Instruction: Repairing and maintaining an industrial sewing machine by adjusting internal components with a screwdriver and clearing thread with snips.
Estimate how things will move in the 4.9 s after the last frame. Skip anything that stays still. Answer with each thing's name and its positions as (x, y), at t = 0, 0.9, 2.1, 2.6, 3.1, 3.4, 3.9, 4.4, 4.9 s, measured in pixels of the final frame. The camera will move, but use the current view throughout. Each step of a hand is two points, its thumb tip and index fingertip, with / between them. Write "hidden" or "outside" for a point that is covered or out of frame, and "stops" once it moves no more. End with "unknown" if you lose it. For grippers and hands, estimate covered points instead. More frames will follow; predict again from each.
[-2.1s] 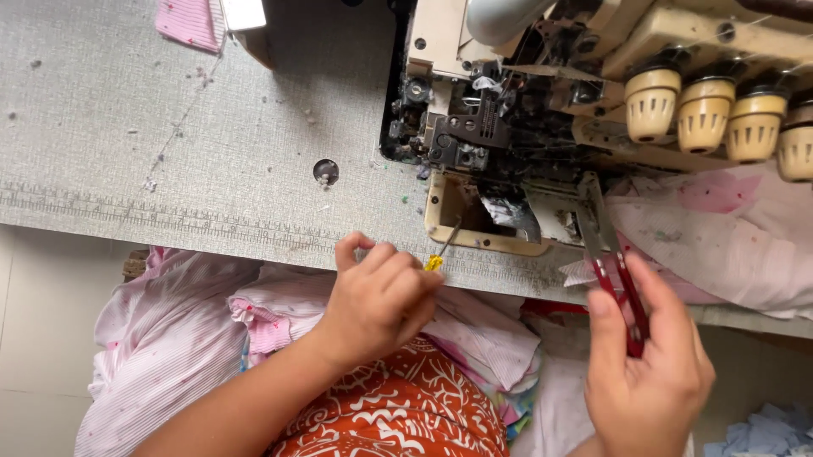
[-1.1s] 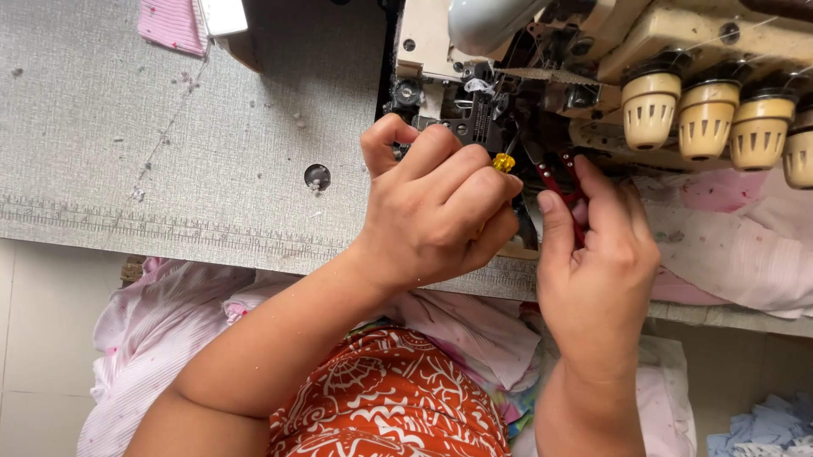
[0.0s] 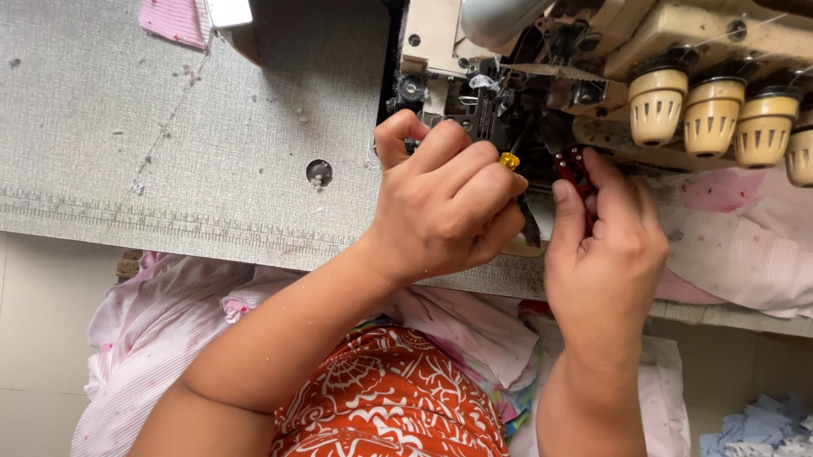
yellow-handled screwdriver: (509, 160) (413, 298) outside outside outside stops
red-handled thread snips: (570, 163) (485, 302) (527, 274) (463, 280) (399, 286) (360, 290) (302, 267) (417, 293) (585, 279)
hinged metal cloth plate: (230, 15) (230, 15) (230, 15) (230, 15) (230, 15) outside outside (390, 32) (411, 13)
beige hinged looper cover: (564, 214) (564, 214) (564, 214) (570, 196) (578, 174) (569, 158) stops
white fabric strap: (553, 71) (553, 71) (553, 71) (553, 71) (553, 71) (553, 71) (553, 71) outside outside
left hand: (507, 180)/(498, 191) (395, 335)/(392, 337) outside outside outside outside outside outside outside
right hand: (569, 182)/(589, 155) (491, 332)/(507, 295) (518, 231)/(545, 280) unknown

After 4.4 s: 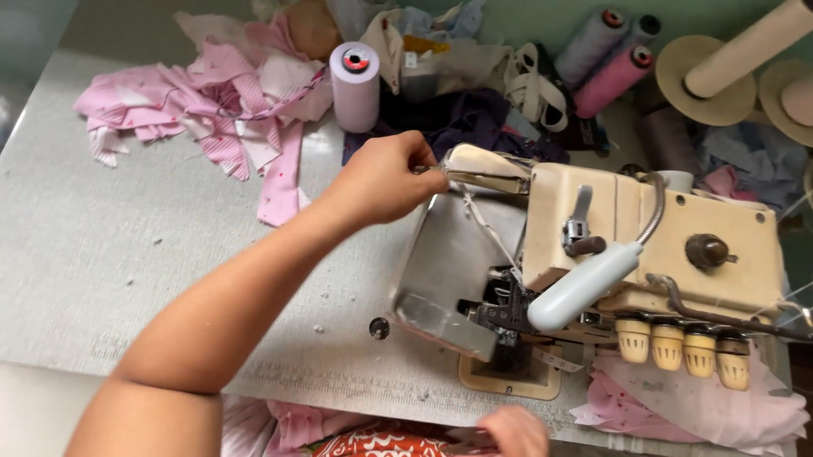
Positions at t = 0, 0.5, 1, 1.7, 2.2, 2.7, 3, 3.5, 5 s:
red-handled thread snips: (467, 442) (594, 429) (754, 374) hidden hidden (727, 184) (463, 18) (456, 42) (456, 42)
hinged metal cloth plate: (457, 260) (472, 245) stops
metal presser foot arm: (476, 179) (493, 176) (525, 188) (478, 201) (481, 218) (486, 236) (481, 243) (469, 245) (501, 272)
white fabric strap: (489, 232) (494, 232) (509, 239) (487, 250) (495, 278) (513, 306) (509, 309) (497, 319) (523, 355)
left hand: (442, 181)/(430, 179) (443, 136)/(441, 158) (444, 201)/(441, 186) (427, 211)/(442, 193) (481, 236)/(486, 247) (479, 290)/(487, 259) (479, 300)/(467, 289) (432, 329)/(435, 334) (477, 360)/(487, 348)
right hand: (442, 376)/(459, 369) (589, 417)/(582, 412) (748, 373)/(763, 369) (714, 325)/(722, 321) (739, 339)/(741, 333) (664, 190)/(663, 146) (455, 17)/(469, 20) (518, 74)/(522, 52) unknown

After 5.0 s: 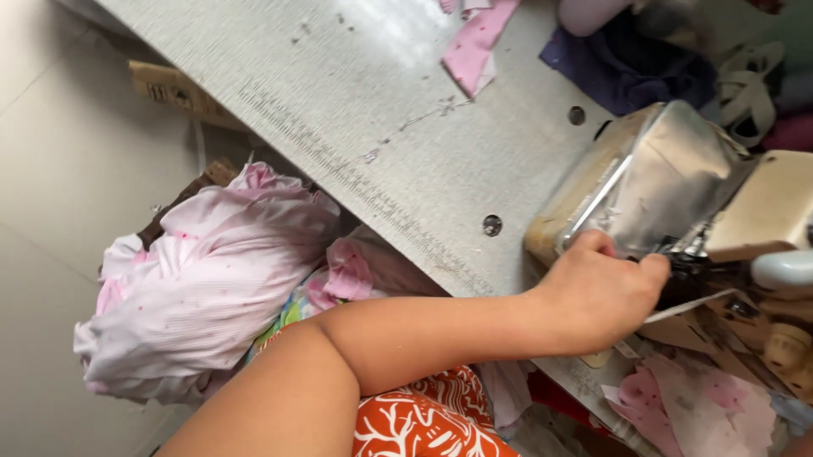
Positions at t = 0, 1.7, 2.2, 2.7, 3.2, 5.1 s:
white fabric strap: (686, 306) (711, 308) (796, 309) (785, 353) (688, 345) (688, 345)
left hand: (619, 292)/(638, 286) (675, 317)/(656, 300) (785, 315)/outside (794, 392)/(785, 376) (571, 277)/(593, 283) outside

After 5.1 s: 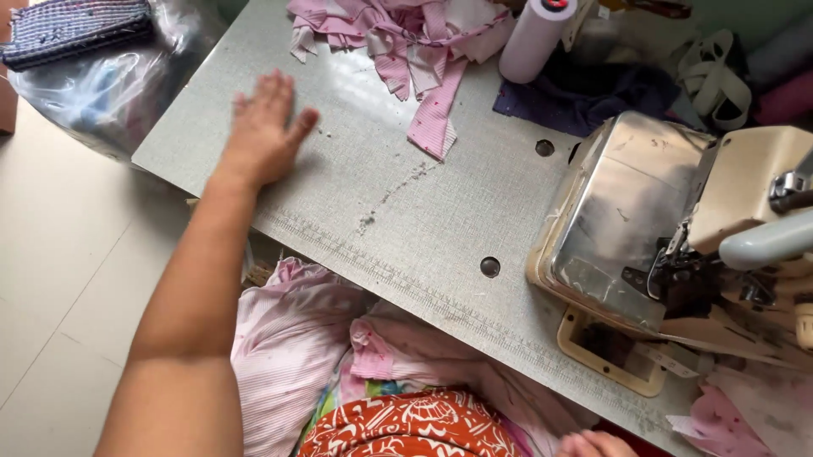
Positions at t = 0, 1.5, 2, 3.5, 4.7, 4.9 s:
pale pink striped garment: (426, 355) (426, 355) (426, 355) (454, 360) (446, 269) (456, 303)
left hand: (314, 110)/(289, 75) (478, 266)/(501, 244) (527, 325)/(576, 310) (407, 352)/(406, 346) unknown
right hand: (568, 436)/(576, 436) (573, 375)/(570, 352) (637, 386)/(649, 369) outside outside outside

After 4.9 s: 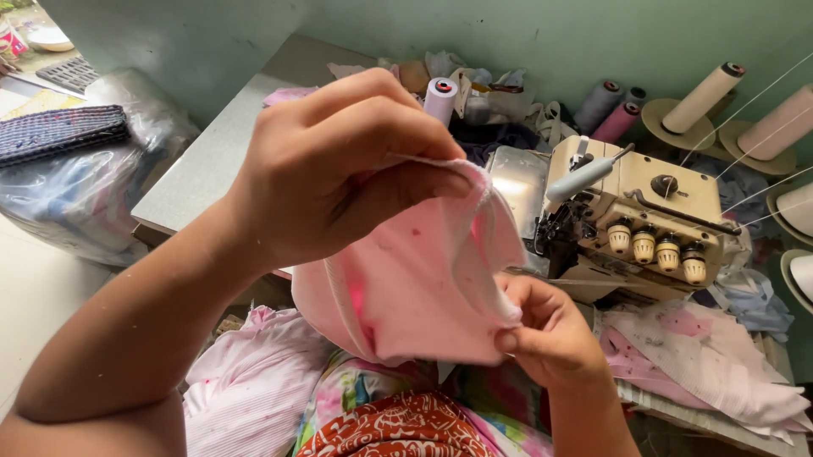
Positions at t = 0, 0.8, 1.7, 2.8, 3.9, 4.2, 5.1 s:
pale pink striped garment: (413, 279) (414, 272) (418, 250) (422, 249) (461, 263) (452, 278) (445, 236)
left hand: (459, 175)/(457, 160) (516, 281)/(520, 271) (509, 276)/(499, 269) (523, 289)/(530, 274) (533, 213)/(526, 201) (373, 242)/(394, 221) (535, 220)/(539, 206)
right hand: (499, 340)/(513, 322) (527, 283)/(521, 286) (519, 294)/(520, 293) (513, 308)/(514, 304) (562, 261)/(570, 259) (495, 343)/(493, 354) (516, 341)/(506, 346)

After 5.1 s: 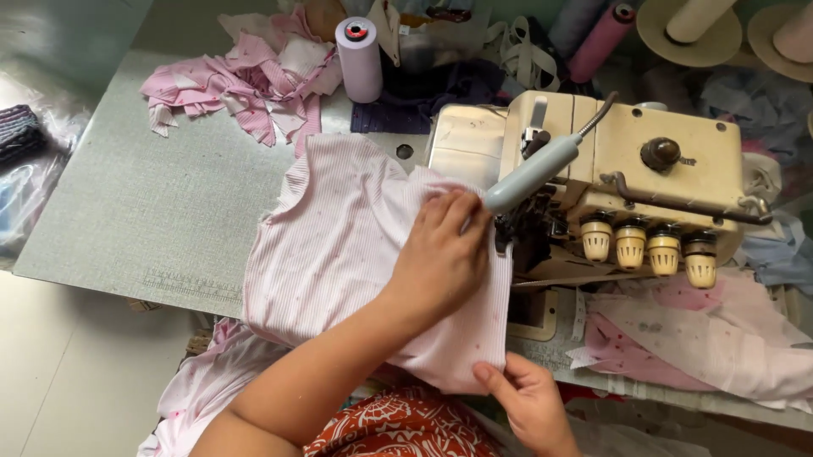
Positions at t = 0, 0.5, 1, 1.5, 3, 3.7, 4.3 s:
pale pink striped garment: (375, 260) (375, 260) (375, 260) (375, 260) (370, 354) (382, 347) (385, 326)
left hand: (483, 231)/(487, 209) (499, 234)/(485, 176) (529, 205)/(520, 179) (376, 349)/(382, 337) outside outside (369, 406)/(374, 380)
right hand: (481, 367)/(471, 371) (691, 246)/(675, 242) (630, 55)/(648, 105) outside/(737, 269) outside outside outside

